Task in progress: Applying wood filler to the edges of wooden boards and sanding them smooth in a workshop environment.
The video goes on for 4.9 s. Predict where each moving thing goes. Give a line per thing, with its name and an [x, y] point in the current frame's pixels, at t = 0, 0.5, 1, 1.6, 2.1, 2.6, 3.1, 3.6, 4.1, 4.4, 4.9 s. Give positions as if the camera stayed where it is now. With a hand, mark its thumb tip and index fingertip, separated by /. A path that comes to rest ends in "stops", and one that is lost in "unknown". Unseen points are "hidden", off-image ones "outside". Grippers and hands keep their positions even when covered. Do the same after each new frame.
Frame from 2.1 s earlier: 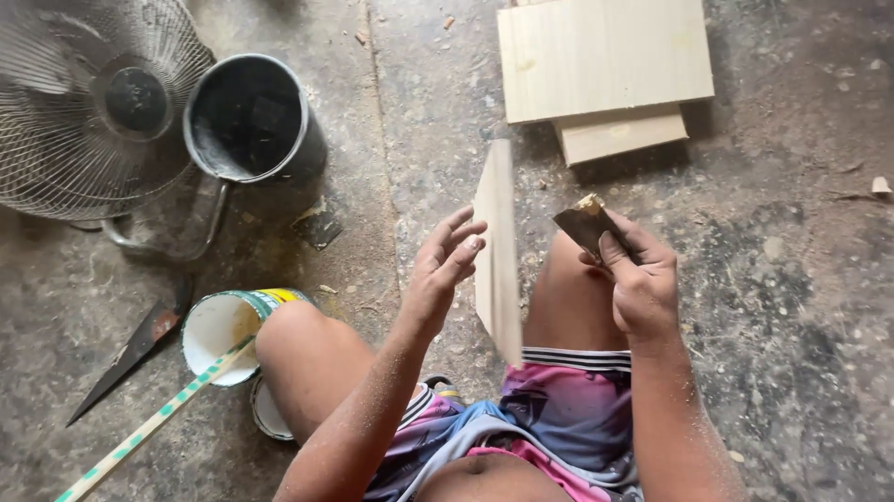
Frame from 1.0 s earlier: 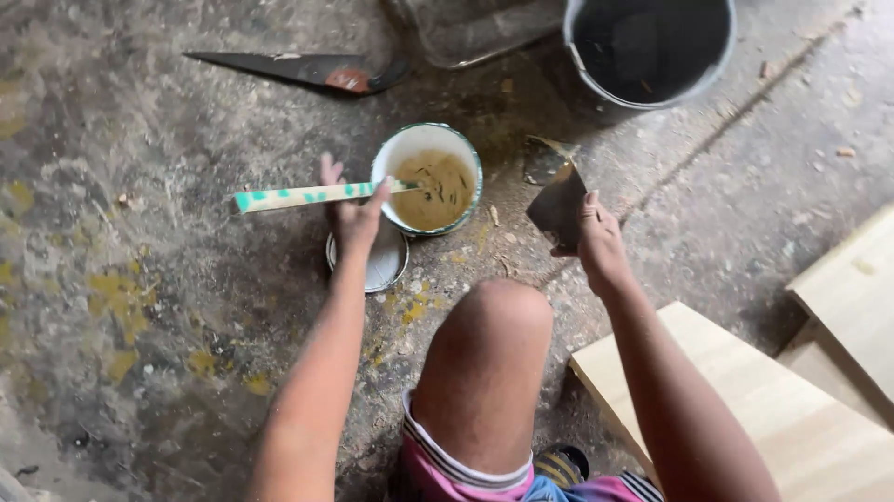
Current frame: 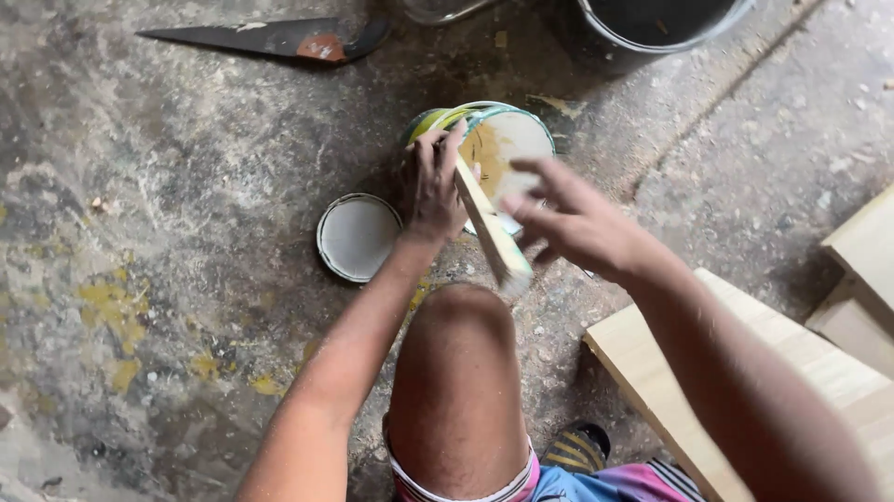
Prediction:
flat metal putty scraper: [583, 236] [621, 237] [671, 237] stops
long wooden stirring stick with green marks: [486, 223] [620, 220] [631, 225] [633, 214] [627, 194] [651, 221] [655, 228] [647, 227] [626, 209] [646, 221] [658, 233]
green and yellow can of wood filler: [486, 160] [494, 170] [508, 169] [518, 180] [523, 177] [518, 181] [515, 183] [509, 186] [520, 188] [529, 189] [542, 198]
left hand: [478, 166]/[465, 124] [499, 155]/[493, 119] [488, 126]/[498, 104] [510, 149]/[525, 129] [514, 135]/[526, 117] [523, 134]/[526, 133] [519, 141]/[522, 134] [510, 136]/[496, 143] [531, 147]/[522, 151] [528, 144]/[518, 156] [520, 174]/[528, 152]
right hand: [518, 200]/[519, 170] [610, 228]/[603, 207] [570, 181]/[581, 161] [556, 179]/[568, 171] [548, 185]/[568, 190] [588, 180]/[592, 149] [588, 195]/[588, 174] [588, 204]/[591, 199] [561, 208]/[570, 209] [583, 199]/[597, 212] [593, 211]/[595, 223]

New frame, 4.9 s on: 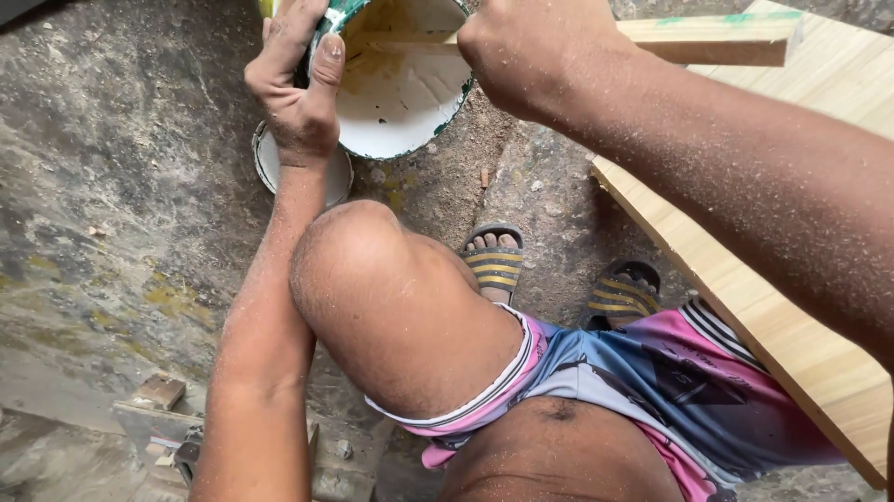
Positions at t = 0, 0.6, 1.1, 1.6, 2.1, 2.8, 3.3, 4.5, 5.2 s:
flat metal putty scraper: [588, 45] [588, 45] [588, 45] [588, 45] [588, 45] [555, 55] [459, 54] [224, 125] [351, 166]
long wooden stirring stick with green marks: [587, 40] [558, 88] [511, 125] [498, 152] outside [19, 309] outside [64, 454] outside
green and yellow can of wood filler: [384, 67] [367, 69] [352, 61] [301, 62] [299, 85] [261, 63] stops
left hand: [340, 42]/outside [297, 68]/[285, 23] [279, 68]/[267, 25] [193, 88]/[182, 58] [291, 132]/[200, 104] [138, 181]/[123, 180] [40, 267]/[34, 267] [71, 291]/[73, 301] [157, 107]/[125, 79]
right hand: [501, 41]/[514, 58] [502, 79]/[506, 106] [471, 122]/[460, 118] [485, 151]/[470, 151] outside [539, 81]/[622, 13] [453, 41]/[461, 11] [205, 51]/[226, 50] [426, 113]/[357, 79]

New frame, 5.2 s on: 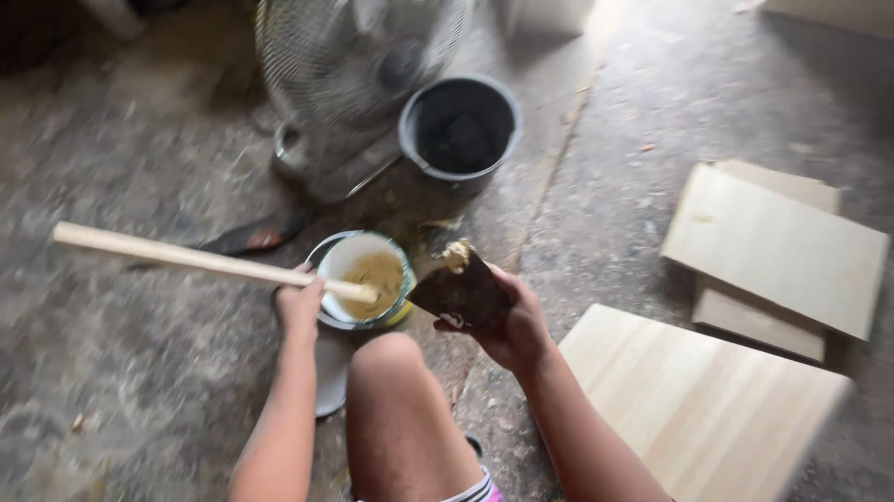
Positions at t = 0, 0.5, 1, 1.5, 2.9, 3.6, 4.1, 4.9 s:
light wooden board: [691, 411] [691, 411] [692, 422] [682, 389] [665, 373] [659, 363] stops
flat metal putty scraper: [460, 290] outside [880, 489] [802, 377] [775, 314] [761, 314] [758, 302] [755, 318]
long wooden stirring stick with green marks: [217, 262] [443, 283] stops
left hand: [320, 282]/[309, 267] [334, 321]/[318, 320] outside/[682, 453] [645, 468]/[671, 427] [641, 456]/[667, 414] [666, 462]/[663, 413] stops
right hand: [499, 269]/[474, 259] outside outside [805, 378]/[805, 343] [792, 330]/[772, 315] [774, 333]/[763, 320] [775, 312]/[766, 308] [780, 318]/[768, 323]

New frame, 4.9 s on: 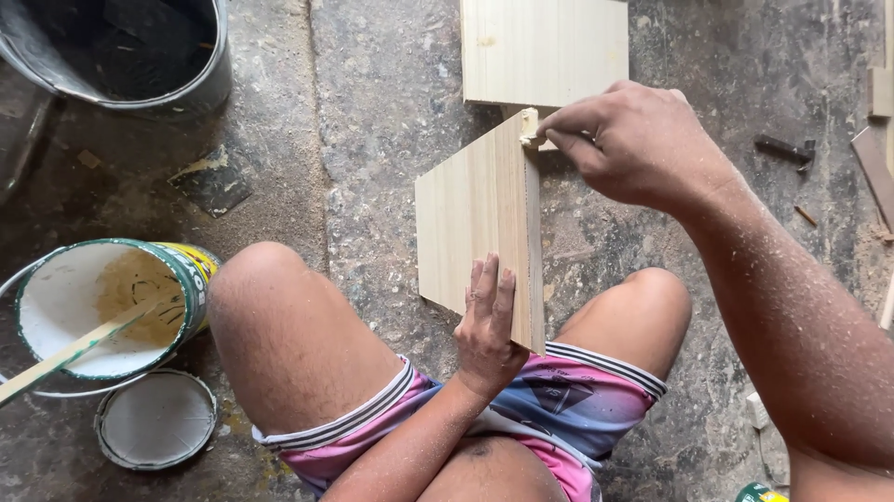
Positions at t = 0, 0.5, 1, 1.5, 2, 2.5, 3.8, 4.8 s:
flat metal putty scraper: [543, 137] [537, 114] [549, 121] [547, 211] [561, 170] [569, 164] [577, 239] [565, 261]
left hand: [529, 308]/[509, 275] [528, 309]/[510, 274] [549, 314]/[515, 273] [545, 313]/[515, 273] [528, 309]/[511, 266] [527, 309]/[511, 264] [548, 310]/[499, 265] [529, 315]/[501, 264]
right hand: [565, 123]/[557, 133] [566, 113]/[551, 115] [578, 121]/[566, 118] [559, 224]/[548, 215] [581, 192]/[566, 154] [556, 199]/[544, 168] [553, 273]/[547, 256] [557, 300]/[545, 267]

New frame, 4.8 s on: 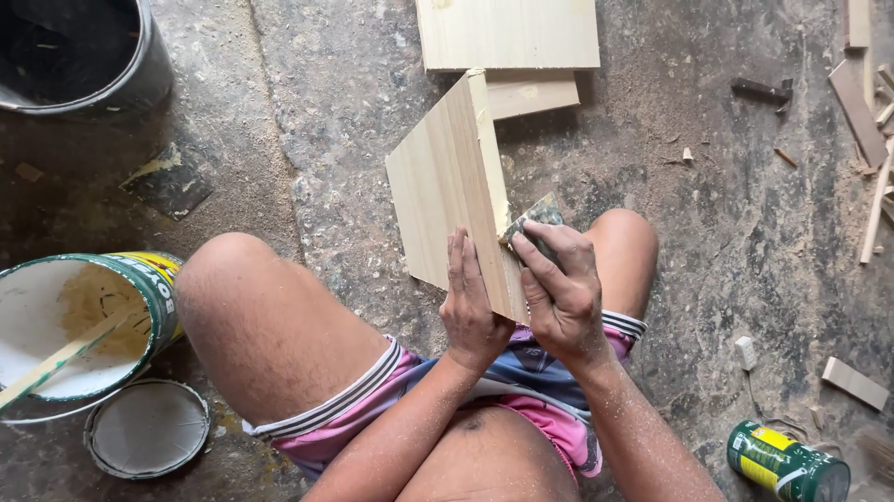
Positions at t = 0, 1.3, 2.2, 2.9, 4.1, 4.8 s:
light wooden board: [454, 195] [460, 196] [459, 208] [457, 184] [353, 225] [344, 196]
flat metal putty scraper: [532, 226] [575, 232] [616, 328] [686, 214] [654, 194] [621, 185]
left hand: [506, 287]/[471, 238] [527, 293]/[467, 243] [504, 289]/[461, 256] [442, 250]/[434, 251] [346, 317]/[372, 262] [423, 292]/[421, 220]
right hand: [527, 267]/[513, 235] [529, 275]/[525, 262] [621, 383]/[595, 353] [726, 199]/[711, 181] [690, 181]/[670, 165] [647, 173]/[623, 163]

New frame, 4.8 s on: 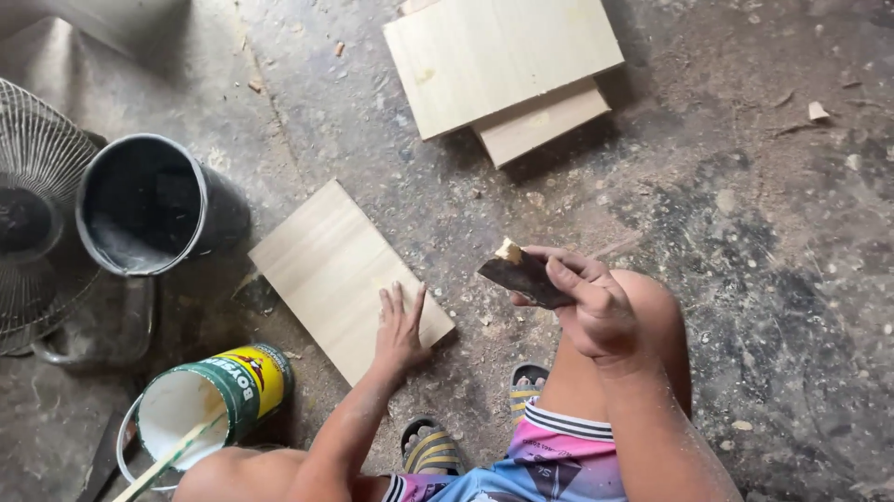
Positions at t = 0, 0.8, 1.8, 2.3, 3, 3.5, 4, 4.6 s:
light wooden board: [349, 279] [246, 262] [356, 377] [389, 376] [373, 385] [374, 378] [361, 384] [374, 372]
flat metal putty scraper: [525, 276] [532, 253] [376, 264] [304, 346] [297, 353] [303, 337] [281, 333] [309, 322]
left hand: [431, 352]/[423, 286] [230, 275]/[237, 261] [323, 373]/[243, 256] [353, 342]/[326, 289] [351, 345]/[325, 300] [348, 345]/[326, 299] [343, 347]/[316, 306] [347, 337]/[322, 296]
right hand: [555, 260]/[530, 250] [563, 224]/[536, 212] [413, 251]/[393, 232] [310, 342]/[292, 321] [306, 364]/[289, 341] [317, 357]/[299, 340] [308, 370]/[273, 361] [316, 382]/[309, 358]

